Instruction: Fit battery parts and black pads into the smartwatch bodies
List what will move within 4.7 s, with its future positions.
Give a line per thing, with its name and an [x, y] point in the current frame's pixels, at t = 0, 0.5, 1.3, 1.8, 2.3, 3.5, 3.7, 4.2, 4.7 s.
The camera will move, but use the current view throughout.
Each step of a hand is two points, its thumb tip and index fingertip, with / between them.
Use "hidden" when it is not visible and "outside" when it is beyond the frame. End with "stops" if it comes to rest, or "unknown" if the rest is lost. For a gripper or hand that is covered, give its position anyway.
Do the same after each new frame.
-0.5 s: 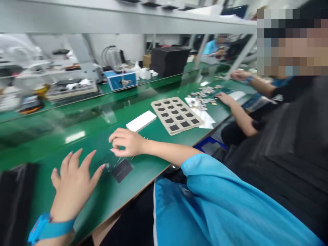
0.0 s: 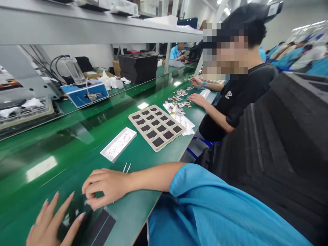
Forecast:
right hand: [84, 200]/[93, 198] [82, 210]/[81, 207] [91, 215]/[71, 222] [87, 215]/[80, 216] [88, 207]/[79, 208] [89, 211]/[57, 214] [88, 212]/[56, 214] [93, 201]/[70, 202] [96, 203]/[69, 208]

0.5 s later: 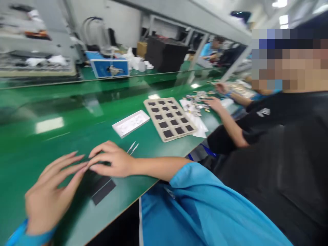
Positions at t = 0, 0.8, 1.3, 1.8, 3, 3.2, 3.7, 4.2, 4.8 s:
left hand: [86, 170]/[91, 163] [90, 172]/[87, 173] unknown
right hand: [92, 169]/[90, 167] [101, 175]/[85, 175] [96, 174]/[89, 173] [98, 168]/[89, 166] [96, 173]/[74, 165] [96, 173]/[73, 164] [100, 166]/[83, 159] [102, 168]/[81, 165] [101, 168]/[79, 166]

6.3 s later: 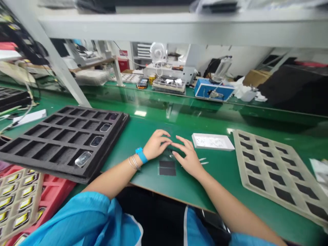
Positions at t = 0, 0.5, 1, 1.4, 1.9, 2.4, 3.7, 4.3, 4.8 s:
metal tweezers: [203, 161] [203, 161] [203, 161] [203, 161] [203, 161] [203, 161] [203, 161] [194, 163] [186, 147]
left hand: [170, 143]/[172, 143] [171, 143]/[173, 143] [171, 148]/[169, 150] [171, 150]/[170, 151] [171, 149]/[171, 151] [170, 147]/[172, 148] [170, 154]/[168, 140] [164, 144]/[159, 132] unknown
right hand: [174, 151]/[170, 144] [176, 150]/[172, 145] [174, 152]/[169, 150] [174, 154]/[168, 151] [173, 153]/[168, 151] [174, 152]/[170, 148] [170, 156]/[171, 143] [196, 162]/[191, 154] [193, 148]/[191, 150]

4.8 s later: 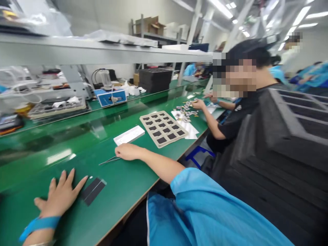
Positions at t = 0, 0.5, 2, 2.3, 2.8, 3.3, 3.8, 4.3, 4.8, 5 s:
metal tweezers: [110, 161] [103, 155] [88, 152] [87, 154] [89, 150] [89, 165] [95, 168] [94, 164] stops
right hand: [119, 155]/[119, 157] [113, 154]/[107, 153] [85, 156]/[85, 156] [88, 158]/[84, 159] [91, 154]/[85, 149] [87, 157]/[79, 150] [92, 161]/[83, 166] [97, 155]/[91, 158] [98, 154]/[94, 156] [97, 154]/[94, 154]

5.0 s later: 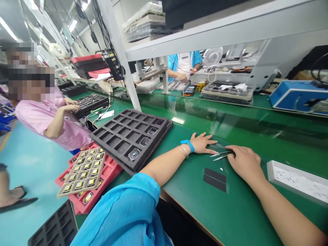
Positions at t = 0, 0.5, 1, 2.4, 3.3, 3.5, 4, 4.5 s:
metal tweezers: [222, 154] [223, 146] [236, 147] [230, 143] [222, 143] [222, 143] [220, 143] [227, 145]
clear sheet with black pads: [215, 180] [204, 159] [210, 169] stops
left hand: [219, 154]/[219, 141] [216, 144]/[216, 141] [212, 135]/[213, 137] [213, 141]/[214, 143] [210, 143]/[213, 145] [211, 143]/[214, 145] [214, 145]/[216, 144] [214, 145]/[215, 145]
right hand: [231, 152]/[225, 148] [231, 148]/[224, 142] [257, 145]/[248, 139] [243, 141]/[245, 138] [225, 146]/[225, 143] [225, 147]/[222, 142] [228, 144]/[223, 144] [237, 141]/[235, 147]

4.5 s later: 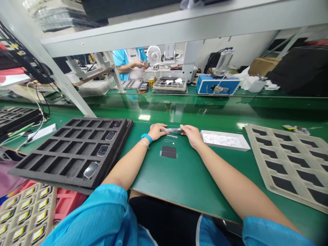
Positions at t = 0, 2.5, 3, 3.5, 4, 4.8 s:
smartwatch body with yellow-edged battery: hidden hidden [233, 99] [181, 139] [177, 143] [175, 144]
metal tweezers: [174, 130] [199, 158] [199, 158] hidden hidden hidden
right hand: [179, 124]/[180, 129] [266, 123]/[273, 123] [233, 105]/[230, 98] [176, 141]/[176, 134] [176, 147]/[177, 142] [177, 149]/[176, 148]

